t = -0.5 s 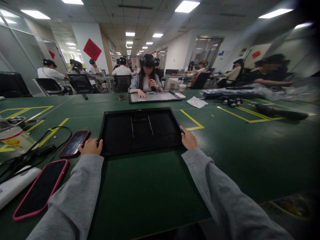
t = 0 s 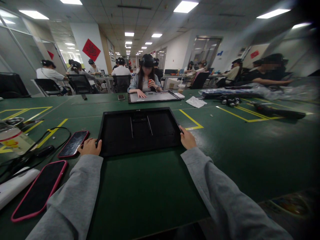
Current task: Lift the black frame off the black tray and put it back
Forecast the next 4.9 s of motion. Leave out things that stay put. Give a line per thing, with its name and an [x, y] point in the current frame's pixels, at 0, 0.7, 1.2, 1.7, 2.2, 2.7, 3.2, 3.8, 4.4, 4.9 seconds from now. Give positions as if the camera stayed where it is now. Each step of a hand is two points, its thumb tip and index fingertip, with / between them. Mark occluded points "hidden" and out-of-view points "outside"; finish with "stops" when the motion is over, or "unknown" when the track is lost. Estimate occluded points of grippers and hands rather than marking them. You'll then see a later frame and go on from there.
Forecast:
left hand: [100, 140]/[99, 140] [100, 141]/[99, 140] [100, 140]/[99, 141] [100, 140]/[99, 141] [100, 140]/[98, 138] [122, 146]/[120, 140] [127, 154]/[127, 150] stops
right hand: [182, 133]/[180, 126] [181, 133]/[180, 126] [182, 131]/[179, 126] [183, 130]/[181, 127] [183, 131]/[181, 127] [172, 132]/[171, 127] [162, 150]/[158, 144] stops

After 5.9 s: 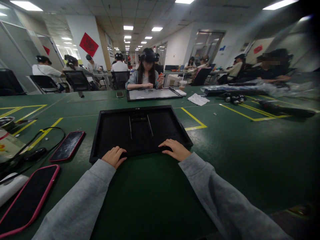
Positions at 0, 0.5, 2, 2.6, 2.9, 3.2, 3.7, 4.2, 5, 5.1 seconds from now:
black rectangular frame: [139, 131] [139, 131] [138, 105] [140, 129] [140, 131] [140, 132] [140, 133] [139, 131] [137, 119] [136, 115]
black tray: [139, 131] [139, 131] [139, 131] [139, 131] [139, 131] [139, 131] [139, 131] [139, 133] [137, 120] [136, 116]
left hand: [125, 157]/[125, 152] [125, 157]/[125, 152] [82, 137]/[71, 127] [96, 142]/[96, 138] [96, 143]/[97, 138] [97, 142]/[95, 137] [96, 141]/[94, 139] [104, 142]/[103, 137] [125, 138]/[128, 134] [125, 134]/[127, 130]
right hand: [163, 151]/[159, 147] [163, 151]/[159, 147] [203, 125]/[208, 113] [187, 132]/[184, 125] [186, 133]/[184, 126] [185, 134]/[184, 127] [185, 133]/[184, 127] [175, 136]/[174, 128] [159, 135]/[150, 130] [157, 131]/[149, 126]

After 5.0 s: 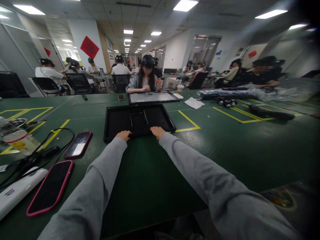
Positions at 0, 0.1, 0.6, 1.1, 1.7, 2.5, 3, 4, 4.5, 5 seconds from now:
black rectangular frame: [138, 121] [138, 117] [139, 124] [142, 133] [142, 132] [142, 122] [141, 131] stops
black tray: [138, 122] [138, 118] [139, 124] [142, 135] stops
left hand: [129, 138]/[131, 134] [128, 134]/[130, 131] [131, 140]/[130, 138] [113, 145]/[110, 140] [104, 142]/[102, 139] [100, 142]/[95, 134] [104, 140]/[101, 138] stops
right hand: [158, 135]/[151, 131] [156, 132]/[149, 128] [157, 138]/[153, 134] [176, 144]/[174, 137] [181, 136]/[181, 131] [188, 129]/[189, 120] [181, 134]/[180, 127] stops

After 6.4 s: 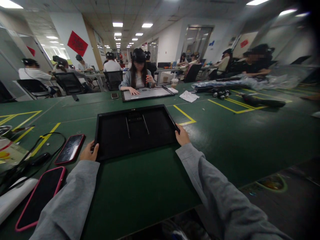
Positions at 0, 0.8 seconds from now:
left hand: [98, 145]/[95, 141] [120, 157]/[119, 150]
right hand: [177, 131]/[176, 123] [157, 147]/[157, 143]

